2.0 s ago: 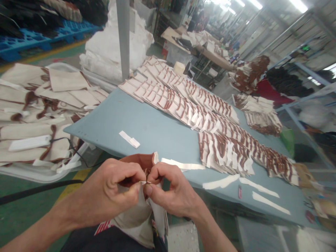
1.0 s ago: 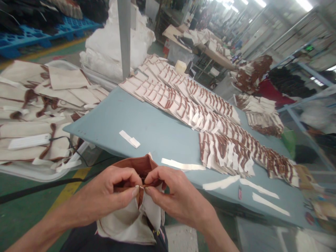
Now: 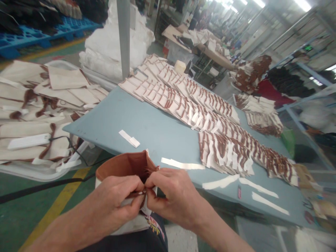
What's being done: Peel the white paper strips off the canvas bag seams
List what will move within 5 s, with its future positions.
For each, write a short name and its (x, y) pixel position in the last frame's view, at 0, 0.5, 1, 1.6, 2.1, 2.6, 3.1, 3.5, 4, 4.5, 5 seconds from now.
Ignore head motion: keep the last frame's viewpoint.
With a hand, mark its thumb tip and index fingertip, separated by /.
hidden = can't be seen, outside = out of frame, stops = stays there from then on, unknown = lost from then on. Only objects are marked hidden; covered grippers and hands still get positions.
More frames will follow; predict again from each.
cream canvas bag with brown lining: (128, 190) (126, 197) (130, 191) (138, 162) (132, 191) (119, 188) (104, 188) (106, 181) (114, 171) (142, 180) (142, 174)
short white paper strip: (129, 139) (129, 139) (129, 139) (129, 139) (129, 139) (129, 139) (122, 133) (127, 134) (138, 87) (162, 94) (173, 114)
left hand: (137, 193)/(135, 204) (133, 199)/(129, 210) (139, 182)/(136, 196) (145, 158)/(146, 169) (141, 183)/(140, 199) (129, 181)/(125, 198) (116, 180)/(114, 197) (119, 171)/(117, 184) (136, 170)/(136, 173) (154, 173)/(153, 177) (153, 165)/(152, 178)
right hand: (153, 187)/(149, 196) (148, 194)/(145, 199) (150, 175)/(145, 171) (155, 173)/(150, 167) (137, 196)/(143, 204) (139, 155)/(140, 159) (134, 144)/(137, 143) (141, 137)/(141, 140) (152, 143)/(151, 154) (160, 155)/(157, 168) (164, 158)/(159, 171)

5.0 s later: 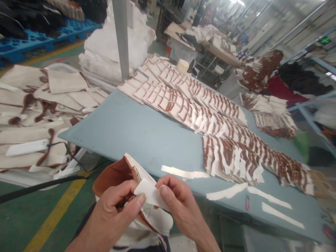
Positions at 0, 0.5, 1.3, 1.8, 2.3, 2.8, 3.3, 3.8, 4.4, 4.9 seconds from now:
cream canvas bag with brown lining: (131, 206) (124, 206) (125, 207) (120, 218) (114, 211) (110, 218) (108, 208) (110, 200) (111, 203) (106, 207)
short white paper strip: (150, 194) (136, 184) (146, 184) (141, 196) (122, 226) (121, 228) (121, 214) (126, 208) (128, 220) outside
left hand: (145, 193)/(145, 209) (139, 194)/(140, 207) (139, 204)/(143, 200) (135, 206)/(123, 214) (124, 196)/(114, 225) (128, 201)/(105, 234) (128, 196)/(104, 227) (127, 205)/(128, 213) (123, 207)/(128, 214) (121, 221)/(119, 238)
right hand: (159, 187)/(155, 197) (146, 196)/(138, 194) (149, 180)/(145, 190) (142, 186)/(144, 198) (131, 210)/(132, 225) (131, 211)/(134, 225) (129, 202)/(136, 219) (132, 196)/(135, 212) (128, 203)/(135, 210) (110, 232)/(136, 221)

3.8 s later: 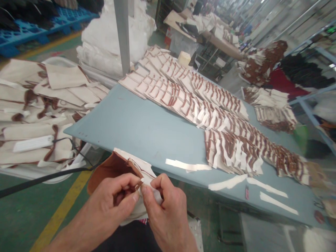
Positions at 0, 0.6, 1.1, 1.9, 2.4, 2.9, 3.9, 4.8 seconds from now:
cream canvas bag with brown lining: (126, 188) (126, 190) (124, 193) (126, 207) (132, 201) (131, 205) (132, 213) (132, 205)
short white paper strip: (152, 189) (154, 194) (150, 221) (149, 236) (143, 227) (143, 238) (143, 248) (140, 243)
left hand: (143, 192)/(142, 199) (137, 194)/(141, 200) (137, 206)/(136, 220) (128, 202)/(131, 218) (126, 199)/(129, 208) (127, 207)/(120, 221) (125, 207)/(139, 212) (125, 211)/(123, 229)
right hand: (146, 183)/(149, 197) (144, 189)/(150, 196) (134, 212)/(152, 205) (134, 209)/(143, 199) (142, 199)/(145, 205) (141, 211)/(150, 218) (143, 213)/(146, 213) (151, 213)/(144, 219)

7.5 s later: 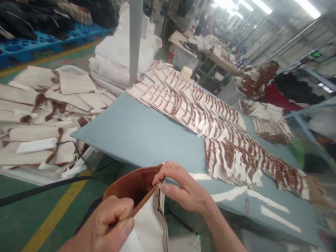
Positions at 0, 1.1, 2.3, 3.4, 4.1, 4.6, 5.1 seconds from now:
cream canvas bag with brown lining: (141, 210) (153, 205) (142, 204) (141, 202) (140, 211) (141, 215) (142, 218)
left hand: (133, 214)/(107, 233) (147, 191)/(146, 203) (144, 198)/(139, 216) (144, 200)/(132, 217) (135, 215)/(125, 229) (140, 222)/(136, 236) (139, 222)/(132, 239)
right hand: (155, 185)/(155, 188) (157, 196)/(169, 199) (151, 200)/(153, 201) (152, 202)/(151, 212) (155, 211)/(150, 217) (151, 218)/(148, 223) (146, 221)/(150, 231)

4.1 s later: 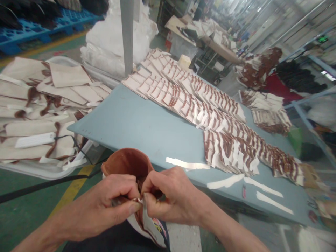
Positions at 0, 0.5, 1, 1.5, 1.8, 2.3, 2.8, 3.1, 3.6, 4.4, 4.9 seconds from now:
cream canvas bag with brown lining: (136, 194) (138, 197) (138, 200) (137, 198) (136, 198) (133, 199) (137, 207) (141, 210) (141, 212) (139, 198) (137, 191)
left hand: (132, 199)/(123, 211) (137, 204)/(134, 217) (136, 204)/(129, 219) (136, 202)/(127, 218) (136, 201)/(128, 216) (136, 198)/(128, 214) (136, 204)/(125, 215) (139, 205)/(122, 217) (143, 198)/(126, 211) (136, 184)/(130, 203) (138, 181)/(133, 200)
right hand: (151, 193)/(147, 199) (146, 199)/(144, 203) (142, 201)/(145, 209) (141, 200)/(145, 209) (141, 198)/(145, 208) (146, 188)/(147, 204) (146, 193)/(145, 206) (149, 200)/(149, 207) (147, 196)/(150, 204) (146, 187)/(144, 187) (145, 184)/(146, 192)

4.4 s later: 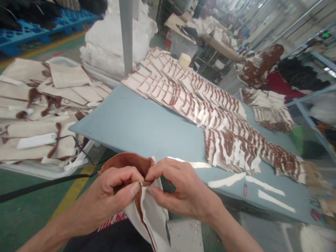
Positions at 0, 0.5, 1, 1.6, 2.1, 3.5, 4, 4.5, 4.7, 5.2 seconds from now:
cream canvas bag with brown lining: (141, 197) (138, 191) (134, 193) (133, 202) (132, 204) (128, 191) (135, 195) (145, 200) (146, 202) (136, 197)
left hand: (137, 183)/(131, 203) (139, 181)/(134, 199) (140, 183)/(131, 203) (136, 204)/(127, 222) (129, 202)/(125, 216) (128, 197)/(141, 199) (133, 198)/(143, 199) (131, 200)/(150, 199) (135, 198)/(148, 202) (137, 194)/(138, 209)
right hand: (148, 187)/(145, 187) (146, 184)/(147, 192) (149, 177)/(148, 193) (152, 194)/(146, 201) (148, 201)/(145, 204) (147, 199)/(146, 199) (152, 199)/(151, 200) (151, 203)/(156, 201) (152, 208)/(155, 203) (157, 204)/(155, 210)

